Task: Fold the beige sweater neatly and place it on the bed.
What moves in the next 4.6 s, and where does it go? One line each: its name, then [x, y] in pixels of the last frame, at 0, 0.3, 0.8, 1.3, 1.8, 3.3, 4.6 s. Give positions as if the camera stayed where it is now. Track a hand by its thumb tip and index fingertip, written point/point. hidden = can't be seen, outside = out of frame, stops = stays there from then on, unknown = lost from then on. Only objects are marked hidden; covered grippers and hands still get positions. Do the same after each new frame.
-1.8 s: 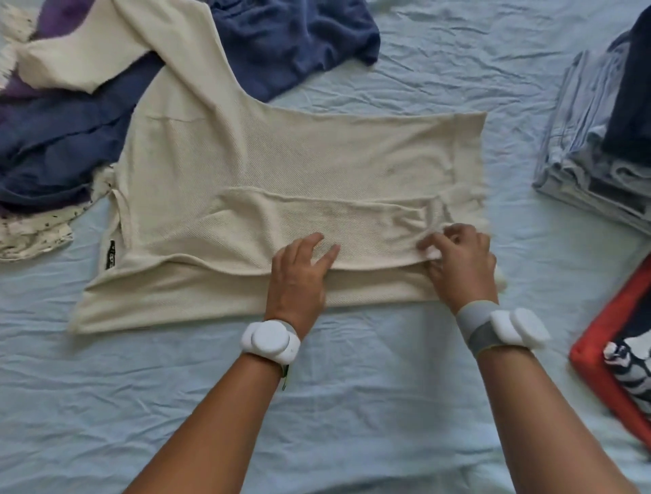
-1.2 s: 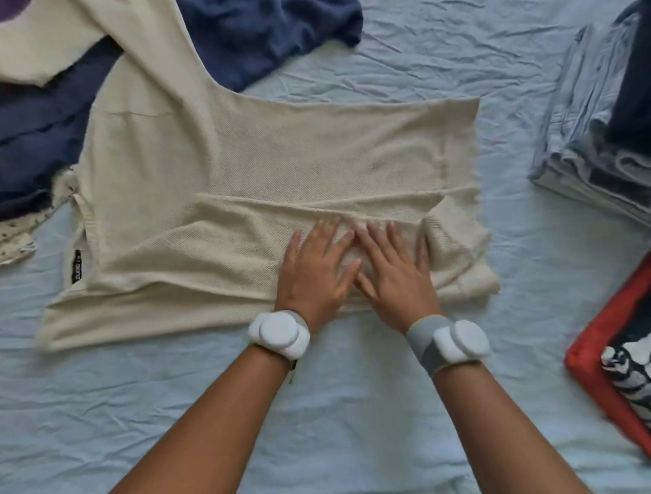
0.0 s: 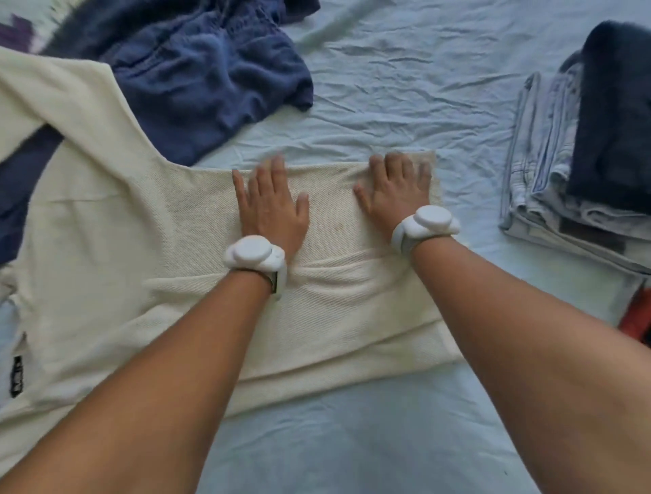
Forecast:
beige knit sweater: [224, 265] [241, 311] [227, 345] [229, 321] [175, 357] [194, 344] [210, 380]
left hand: [304, 200]/[278, 163] [257, 233]/[265, 219] [216, 309]/[223, 284] [73, 257]/[43, 239] outside [171, 311]/[171, 260] [208, 357]/[226, 288]
right hand: [360, 183]/[376, 154] [423, 270]/[412, 255] [241, 328]/[233, 305] [169, 283]/[185, 259] [157, 300]/[177, 341] [159, 231]/[143, 240] [338, 296]/[380, 219]

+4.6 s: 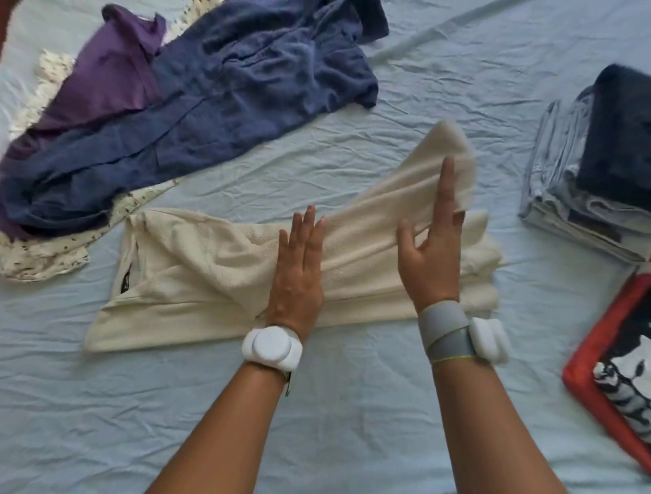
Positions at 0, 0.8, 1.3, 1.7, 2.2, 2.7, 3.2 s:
beige knit sweater: [300, 275] [313, 274] [318, 272] [305, 273] [272, 275] [295, 273] [304, 275]
left hand: [293, 266]/[315, 215] [379, 275]/[370, 249] [212, 225]/[205, 204] [181, 205]/[174, 209] [171, 251]/[169, 239] [258, 274]/[243, 245] [388, 289]/[372, 252]
right hand: [405, 220]/[447, 161] [398, 279]/[414, 248] [251, 267]/[246, 256] [227, 279]/[231, 264] [206, 304]/[210, 298] [264, 276]/[279, 250] [430, 259]/[455, 236]

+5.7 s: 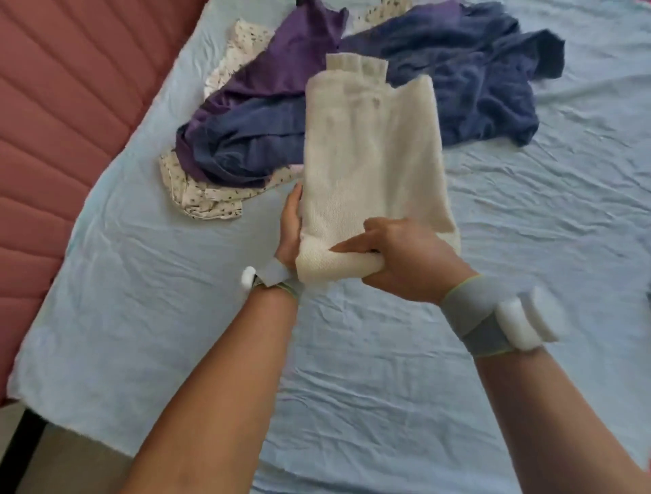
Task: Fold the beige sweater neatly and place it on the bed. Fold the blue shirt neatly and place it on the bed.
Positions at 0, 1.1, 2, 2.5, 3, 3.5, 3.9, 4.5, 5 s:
beige knit sweater: [374, 178] [357, 263] outside outside outside outside outside stops
left hand: [305, 187]/[328, 187] [340, 255]/[330, 265] outside outside unknown
right hand: [356, 261]/[322, 236] [370, 287]/[410, 269] unknown

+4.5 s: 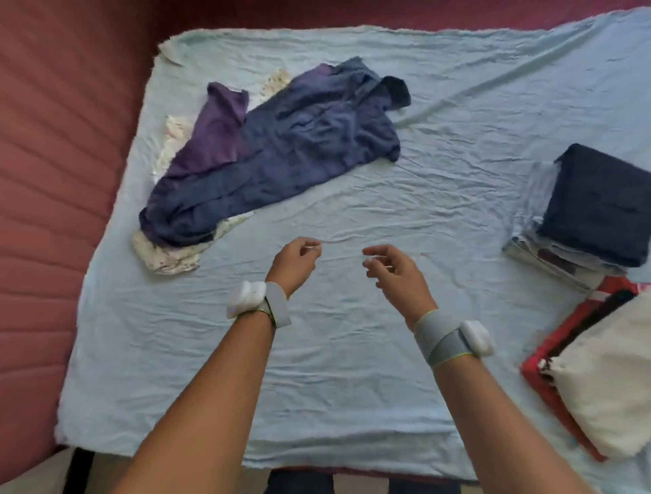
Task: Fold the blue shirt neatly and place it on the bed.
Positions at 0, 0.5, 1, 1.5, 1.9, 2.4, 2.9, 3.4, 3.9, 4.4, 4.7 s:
blue long-sleeved shirt: [285, 148] [285, 148] [308, 152] [303, 168] [283, 164] [292, 214] [299, 263] [332, 282] [339, 284] [340, 285] [319, 261]
left hand: [320, 247]/[324, 246] [197, 235]/[203, 234] [186, 249]/[166, 235] [137, 212]/[146, 214] outside unknown
right hand: [369, 261]/[363, 253] [220, 233]/[220, 231] [183, 205]/[185, 223] [158, 228]/[146, 194] [157, 294]/[203, 212] [122, 467]/[259, 266] unknown

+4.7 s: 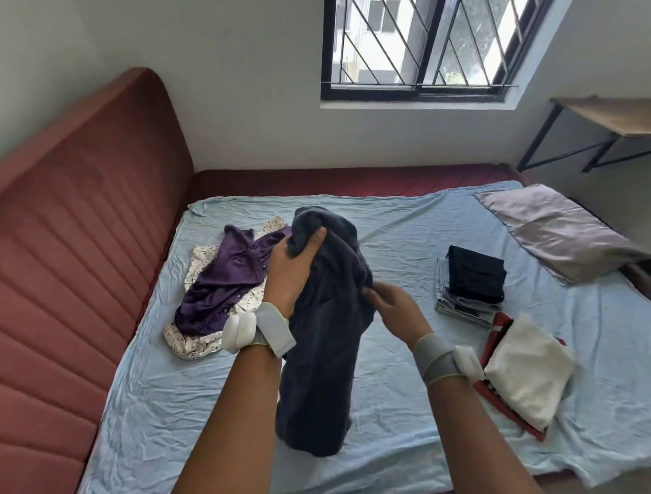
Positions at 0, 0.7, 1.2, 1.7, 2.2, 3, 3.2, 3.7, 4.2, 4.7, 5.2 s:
blue long-sleeved shirt: [323, 326] [355, 316] [368, 339] [393, 294] [406, 309] [428, 299] [421, 304] [392, 285] [375, 310] [377, 162] [366, 239]
left hand: [324, 227]/[321, 237] [343, 228]/[356, 237] [410, 299]/[398, 293] [416, 206]/[426, 219] [397, 236]/[375, 244] [481, 138]/[449, 181] [423, 228]/[396, 219] [370, 266]/[352, 256] [299, 257]/[303, 249] [300, 79]/[313, 71] [282, 257]/[286, 258]
right hand: [360, 294]/[362, 297] [377, 269]/[387, 249] [427, 253]/[426, 248] [438, 231]/[426, 234] [442, 217]/[445, 220] [487, 247]/[509, 259] [508, 238]/[527, 238] [487, 253]/[488, 249] [465, 229]/[446, 219] [460, 119]/[449, 109] [405, 271]/[403, 269]

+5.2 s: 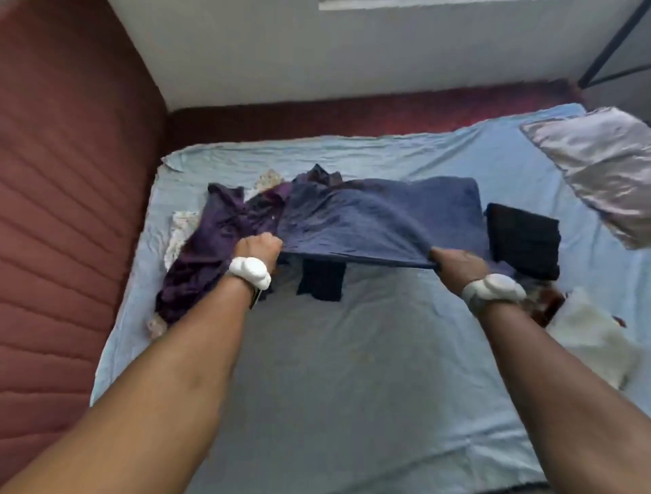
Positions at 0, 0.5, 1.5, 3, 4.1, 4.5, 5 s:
blue long-sleeved shirt: [381, 219] [355, 319] [348, 311] [350, 318] [350, 318] [350, 318] [342, 321]
left hand: [269, 253]/[276, 252] [284, 421]/[286, 387] [234, 326]/[220, 330] [404, 303]/[390, 286] [403, 304]/[391, 286] [428, 362]/[422, 336] [407, 418]/[418, 395]
right hand: [435, 269]/[432, 264] [412, 443]/[411, 403] [302, 338]/[305, 318] [434, 313]/[445, 302] [432, 341]/[447, 327] [461, 396]/[471, 384] [466, 426]/[465, 423]

